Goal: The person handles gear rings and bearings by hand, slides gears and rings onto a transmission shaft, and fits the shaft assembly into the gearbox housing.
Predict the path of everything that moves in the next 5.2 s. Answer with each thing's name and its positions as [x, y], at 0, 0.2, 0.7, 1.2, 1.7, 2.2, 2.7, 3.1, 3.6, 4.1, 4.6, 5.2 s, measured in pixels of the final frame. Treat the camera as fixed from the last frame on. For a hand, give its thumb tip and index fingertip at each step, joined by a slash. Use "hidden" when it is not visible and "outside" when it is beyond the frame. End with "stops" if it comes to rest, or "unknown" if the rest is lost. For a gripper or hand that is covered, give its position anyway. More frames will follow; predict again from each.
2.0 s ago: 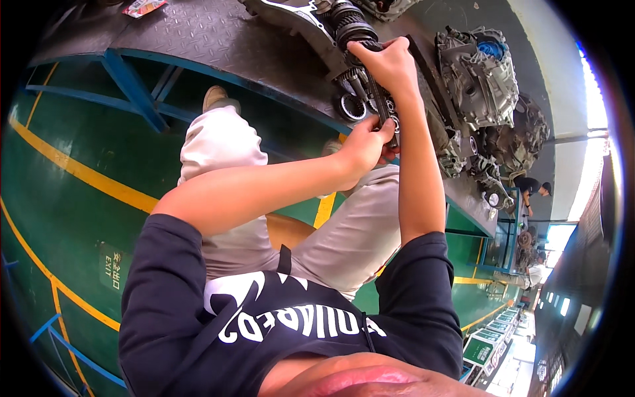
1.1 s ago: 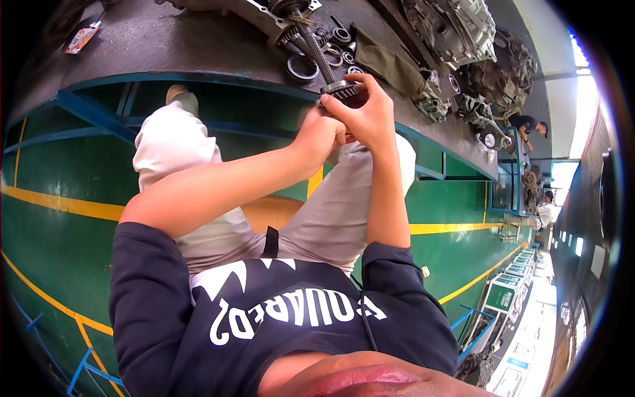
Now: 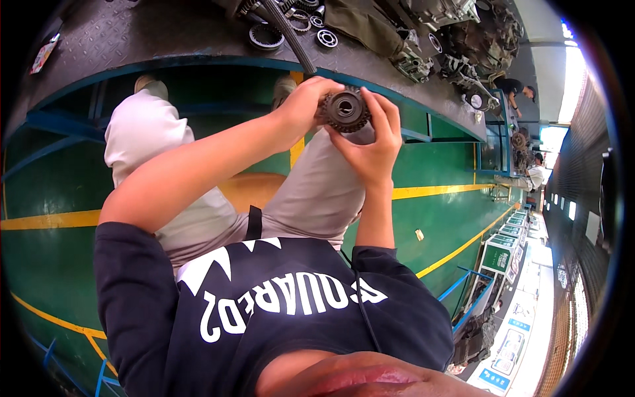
long splined transmission shaft: [288, 36] [288, 36] [288, 36] [288, 36] [288, 36] [288, 36] [288, 36] [288, 36] [288, 36] [284, 20] [300, 1] [273, 18]
large helical gear: [345, 109] [354, 79] [362, 49] [395, 70] [394, 69] stops
small steel spacer ring: [345, 105] [363, 76] [360, 51] [361, 61] [366, 56] [348, 23] [344, 35] stops
thin brass synchronizer ring: hidden hidden outside outside outside outside outside outside outside outside outside [302, 56]
left hand: [334, 83]/[343, 88] [348, 66]/[350, 64] [355, 52]/[343, 42] [346, 86]/[340, 75] [331, 98]/[321, 85] [315, 124]/[313, 104] [297, 132]/[300, 110] [293, 132]/[297, 109] [285, 49]/[291, 53] [303, 38]/[315, 43] [337, 42]/[329, 19] [316, 80]/[308, 65]
right hand: [334, 127]/[362, 92] [355, 93]/[376, 69] [356, 60]/[370, 50] [379, 70]/[393, 66] [356, 62]/[364, 51] [340, 27]/[346, 21] [336, 38]/[344, 28] [347, 51]/[349, 41] outside outside outside [314, 44]/[306, 39]

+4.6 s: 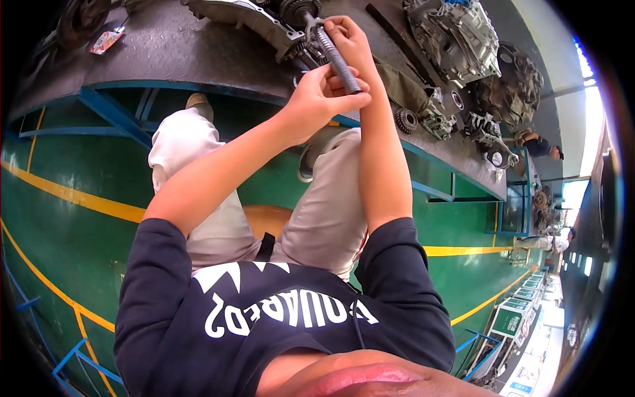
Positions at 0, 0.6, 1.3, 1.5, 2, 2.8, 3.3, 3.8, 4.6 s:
long splined transmission shaft: [335, 58] [313, 68] [314, 69] [314, 67] [331, 70] [342, 59] [319, 54] [322, 66] [317, 66]
input shaft with gear cluster: [298, 7] [286, 10] [285, 10] [286, 9] [280, 6] [280, 1] [278, 5] stops
thin brass synchronizer ring: [317, 32] [334, 106] [387, 93] [387, 93] hidden hidden hidden hidden hidden
wide toothed synchronizer sleeve: [294, 22] [292, 21] [293, 20] [293, 19] [297, 20] [313, 19] [352, 77] [359, 109] [381, 77]
left hand: [363, 97]/[359, 75] [344, 130]/[339, 115] [334, 106]/[346, 120] [331, 100]/[341, 108] [355, 90]/[363, 101] [369, 75]/[377, 83] [362, 116]/[371, 99] [354, 150]/[354, 140] [344, 110]/[348, 116]
right hand: [327, 24]/[324, 24] [345, 96]/[340, 91] [406, 91]/[406, 88] [387, 91]/[388, 83] [295, 31]/[315, 9] [301, 19]/[333, 6] [338, 82]/[357, 61] [347, 118]/[365, 90] [375, 77]/[379, 68]

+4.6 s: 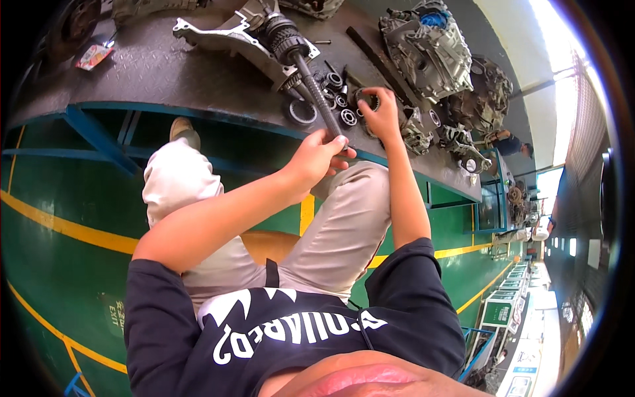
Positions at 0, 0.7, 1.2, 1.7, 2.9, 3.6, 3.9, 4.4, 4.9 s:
long splined transmission shaft: [316, 95] [329, 89] [320, 88] [320, 106] [333, 91] [320, 94] [318, 102] [319, 106] [321, 108]
input shaft with gear cluster: [282, 34] [280, 26] [281, 30] [283, 36] [283, 29] [290, 40] [289, 47] [290, 45] hidden
toothed synchronizer hub: [293, 51] [302, 42] [332, 99] [348, 159] hidden hidden [373, 128] stops
thin brass synchronizer ring: hidden hidden hidden [295, 55] [300, 44] [348, 125] [345, 169] [385, 113] hidden
left hand: [343, 137]/[346, 142] [360, 127]/[362, 131] [348, 131]/[354, 137] [337, 185]/[328, 160] [358, 122]/[367, 130] [341, 134]/[344, 129] [338, 131]/[338, 136] [338, 127]/[340, 137] [348, 151]/[351, 155]
right hand: [362, 102]/[366, 92] [291, 39]/[309, 50] [323, 103]/[340, 84] [341, 163]/[352, 136] [300, 39]/[306, 52] [343, 134]/[343, 117] [342, 181]/[351, 152] [371, 113]/[384, 101] [293, 49]/[306, 51]

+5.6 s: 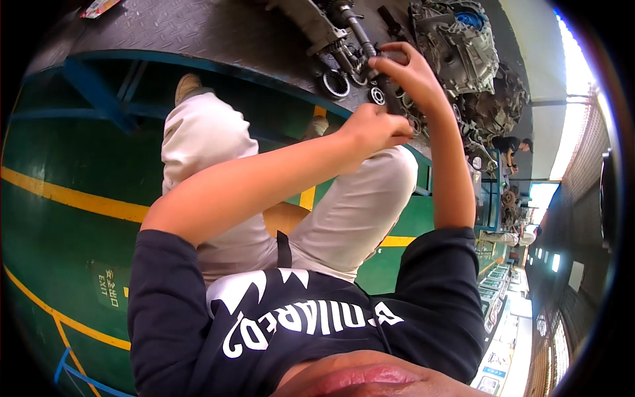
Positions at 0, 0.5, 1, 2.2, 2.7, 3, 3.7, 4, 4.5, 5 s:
long splined transmission shaft: [376, 67] [355, 75] [348, 70] [377, 68] [370, 69] [372, 68] [368, 71] [377, 79] [377, 85] [362, 86]
input shaft with gear cluster: hidden hidden [327, 2] [333, 6] outside outside [330, 0] [340, 10] [347, 17] [348, 14]
medium dark helical gear: [385, 62] [397, 146] [419, 81] hidden hidden hidden hidden hidden hidden hidden
left hand: [408, 118]/[411, 125] [387, 137]/[374, 148] [370, 113]/[374, 126] [411, 106]/[412, 121] [401, 114]/[402, 127] [404, 115]/[408, 127] [395, 121]/[397, 131] [408, 139]/[401, 144] [406, 138]/[397, 144] [387, 121]/[392, 149]
right hand: [373, 63]/[383, 51] [383, 153]/[395, 129] [417, 78]/[420, 82] outside/[338, 9] outside/[339, 4] outside/[343, 7] [337, 17]/[346, 13] [358, 26]/[353, 27] [377, 27]/[368, 22] [369, 31]/[361, 25]

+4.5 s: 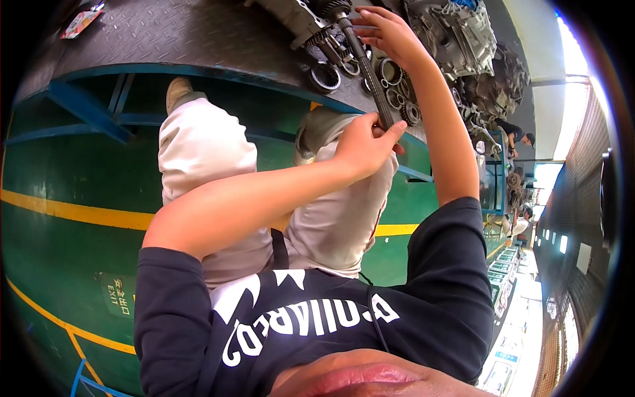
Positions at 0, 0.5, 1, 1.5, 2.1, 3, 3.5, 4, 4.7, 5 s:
long splined transmission shaft: [369, 74] [355, 77] [330, 76] [327, 74] [334, 71] [323, 64] [360, 51] [408, 74] [379, 66] [372, 65]
input shaft with gear cluster: [331, 5] [332, 2] hidden hidden [355, 2] [342, 1] outside outside outside outside
small dark helical gear: hidden hidden hidden hidden hidden [336, 15] outside [402, 7] outside outside
left hand: [404, 129]/[395, 136] [381, 113]/[388, 142] [352, 116]/[349, 143] [356, 112]/[357, 135] [319, 99]/[325, 111] [315, 92]/[313, 113] [333, 79]/[330, 90] [397, 11]/outside outside outside
right hand: [366, 13]/[356, 9] [358, 19]/[349, 13] [355, 27]/[352, 11] [349, 20]/[353, 6] [337, 6]/outside [308, 38]/[301, 50] [354, 12]/[345, 22] [387, 30]/[378, 36] [331, 23]/[327, 34] [325, 21]/[320, 32]

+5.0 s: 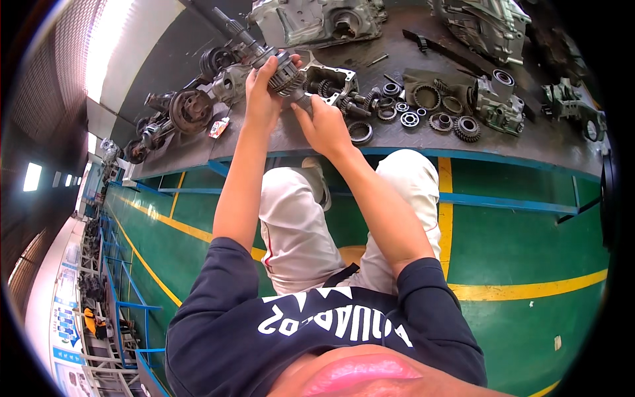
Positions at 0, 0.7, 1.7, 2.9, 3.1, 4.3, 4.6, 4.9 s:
long splined transmission shaft: [319, 117] [333, 113] [329, 129] [429, 65] stops
input shaft with gear cluster: [268, 64] [262, 72] [238, 144] [265, 144] [263, 145] [264, 152] [263, 153] [268, 149]
small dark helical gear: [287, 79] [287, 84] [254, 140] [278, 145] [276, 145] [408, 59] [404, 55] [415, 73]
left hand: [267, 58]/[283, 52] [262, 66]/[268, 63] [224, 145]/[236, 135] [251, 140]/[268, 131] [249, 141]/[269, 132] [246, 149]/[259, 140] [247, 151]/[260, 141] [251, 145]/[268, 137]
right hand: [295, 108]/[309, 110] [303, 108]/[321, 106] [318, 140]/[338, 132] [286, 149]/[278, 129] [277, 161]/[277, 131] [397, 62]/[405, 49] [397, 59]/[402, 45] [413, 75]/[413, 62]

